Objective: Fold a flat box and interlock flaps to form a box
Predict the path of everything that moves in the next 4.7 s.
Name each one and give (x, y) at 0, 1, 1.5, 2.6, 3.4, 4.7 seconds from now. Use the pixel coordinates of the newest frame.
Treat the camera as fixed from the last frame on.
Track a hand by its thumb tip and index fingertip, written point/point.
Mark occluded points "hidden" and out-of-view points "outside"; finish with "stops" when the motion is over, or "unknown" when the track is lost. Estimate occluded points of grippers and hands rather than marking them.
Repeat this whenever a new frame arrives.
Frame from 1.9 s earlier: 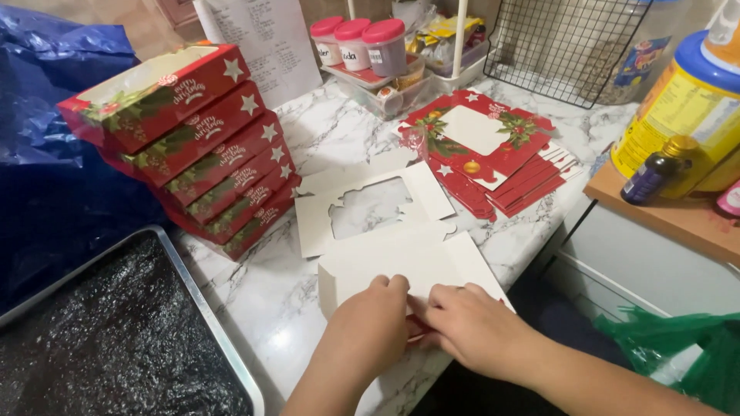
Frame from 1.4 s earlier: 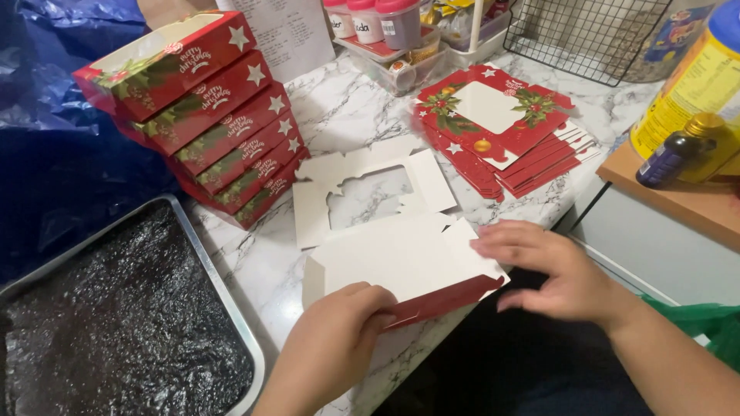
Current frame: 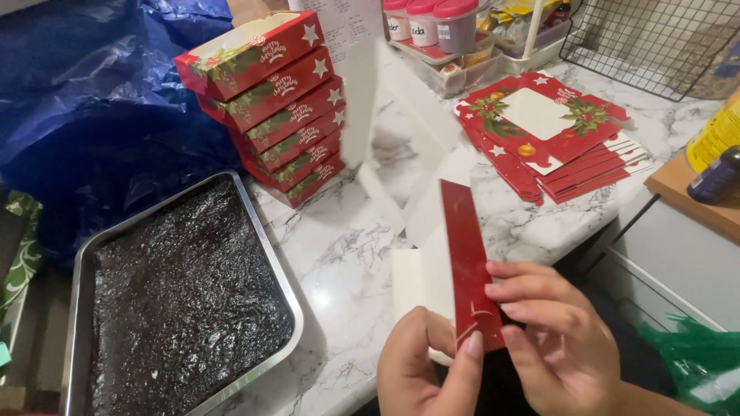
red Christmas window box: (439, 220) (527, 210) (525, 217) (520, 232) (502, 210) (523, 236)
left hand: (476, 331)/(457, 367) (632, 311)/(631, 289) (615, 303)/(623, 284) (583, 276)/(568, 247) (482, 300)/(509, 294) (501, 283)/(506, 302)
right hand: (508, 330)/(508, 318) (653, 355)/(665, 346) (649, 361)/(658, 365) (613, 353)/(621, 338) (558, 306)/(581, 289) (540, 352)/(518, 287)

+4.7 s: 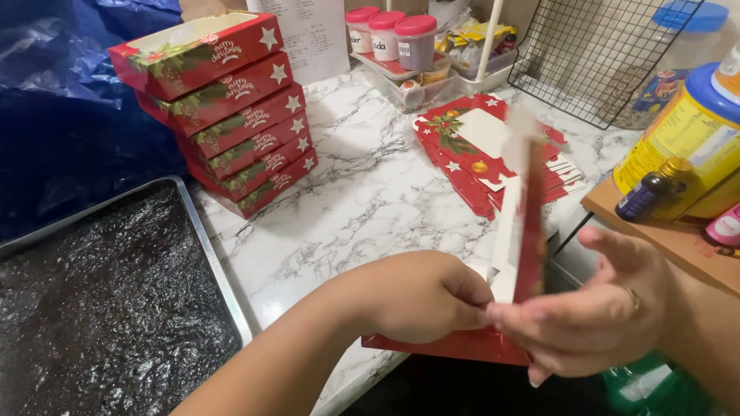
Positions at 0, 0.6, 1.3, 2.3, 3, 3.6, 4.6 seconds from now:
red Christmas window box: (503, 266) (526, 265) (524, 275) (468, 279) (490, 274) (494, 264) (468, 287)
left hand: (482, 315)/(485, 333) (486, 299)/(483, 318) (495, 316)/(490, 334) (488, 306)/(483, 317) (515, 257)/(534, 253) (510, 259)/(499, 229) (487, 259)/(452, 236)
right hand: (522, 388)/(499, 319) (535, 367)/(524, 312) (521, 380)/(523, 340) (518, 357)/(512, 309) (557, 286)/(543, 253) (516, 323)/(544, 230) (525, 327)/(519, 281)

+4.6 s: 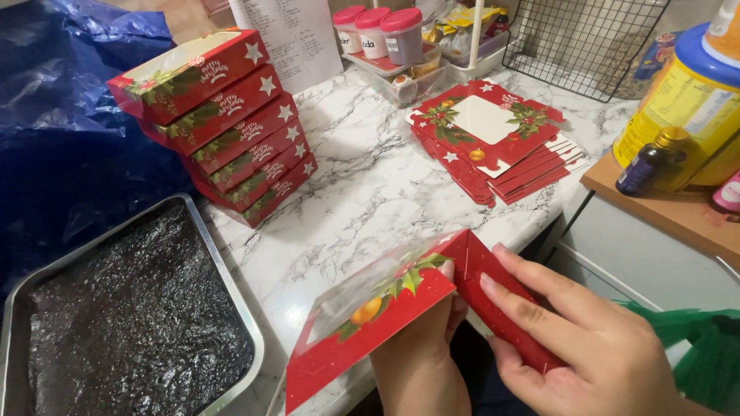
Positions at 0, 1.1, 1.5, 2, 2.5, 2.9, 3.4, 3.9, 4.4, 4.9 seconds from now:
red Christmas window box: (439, 295) (437, 222) (422, 230) (397, 241) (392, 233) (386, 236) (390, 230) (411, 214) (399, 226) (393, 232)
left hand: (453, 266)/(423, 243) (404, 230)/(404, 244) (409, 230)/(402, 238) (398, 230)/(383, 221) (397, 227)/(391, 231) (393, 225)/(386, 222) (393, 224)/(389, 221) (393, 229)/(391, 247) (397, 220)/(409, 227) (400, 226)/(415, 235)
right hand: (501, 331)/(488, 286) (471, 272)/(460, 237) (456, 284)/(457, 237) (421, 311)/(449, 248) (440, 291)/(443, 247) (431, 297)/(441, 247) (435, 289)/(446, 237) (443, 277)/(436, 237) (447, 284)/(442, 234) (433, 293)/(441, 246)

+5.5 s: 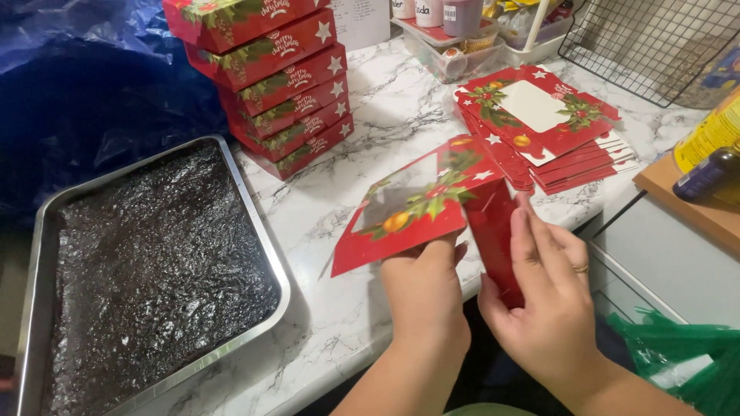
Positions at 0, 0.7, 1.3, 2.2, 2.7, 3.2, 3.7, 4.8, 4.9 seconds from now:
red Christmas window box: (445, 208) (417, 206) (469, 221) (460, 225) (482, 223) (515, 222) (516, 244) (444, 239) (435, 242)
left hand: (458, 217)/(446, 201) (507, 242)/(500, 231) (471, 280)/(464, 237) (401, 222)/(393, 201) (407, 212)/(413, 182) (426, 228)/(449, 209) (515, 304)/(533, 277) (521, 283)/(512, 275) (524, 281)/(523, 265)
right hand: (490, 264)/(518, 210) (519, 283)/(570, 199) (547, 219)/(536, 214) (518, 217)/(499, 228) (520, 206)/(521, 235) (580, 231)/(627, 193) (639, 237)/(654, 249) (564, 301)/(560, 286) (563, 300)/(556, 283)

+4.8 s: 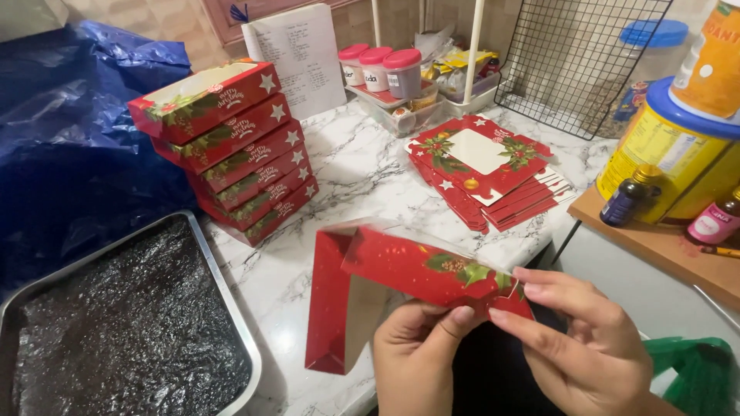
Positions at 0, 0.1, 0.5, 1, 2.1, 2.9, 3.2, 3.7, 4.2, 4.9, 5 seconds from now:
red Christmas window box: (399, 277) (391, 281) (397, 294) (403, 280) (390, 268) (449, 260) (453, 268) (446, 274) (467, 317) (421, 318) (417, 322)
left hand: (473, 309)/(465, 303) (474, 307)/(472, 292) (486, 326)/(481, 308) (486, 327)/(485, 311) (440, 296)/(430, 279) (438, 311)/(456, 301) (460, 297)/(444, 330) (461, 300)/(455, 311) (475, 330)/(494, 341) (535, 378)/(520, 365) (530, 383)/(506, 349)
right hand: (511, 321)/(502, 308) (509, 321)/(498, 306) (510, 344)/(501, 329) (492, 356)/(527, 305) (479, 362)/(502, 320) (508, 287)/(496, 261) (508, 309)/(493, 292) (525, 323)/(521, 325) (586, 343)/(584, 359) (536, 301)/(524, 317) (530, 309)/(521, 320)

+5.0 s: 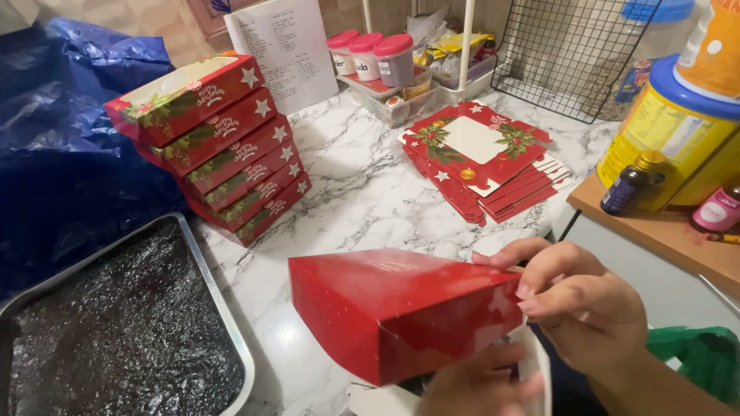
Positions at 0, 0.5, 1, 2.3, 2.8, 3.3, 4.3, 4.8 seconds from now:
red Christmas window box: (416, 324) (439, 324) (450, 319) (469, 269) (461, 252) (491, 224) (440, 203) (463, 224)
left hand: (537, 383)/(511, 347) (475, 340)/(485, 311) (488, 359)/(497, 330) (481, 278)/(475, 283) (483, 256)/(486, 265) (526, 225)/(519, 242) (469, 229)/(478, 222) (473, 233)/(485, 274)
right hand: (535, 308)/(526, 320) (535, 382)/(502, 345) (530, 394)/(513, 351) (534, 282)/(512, 271) (503, 260)/(497, 221) (543, 233)/(548, 169) (480, 247)/(500, 194) (516, 277)/(554, 199)

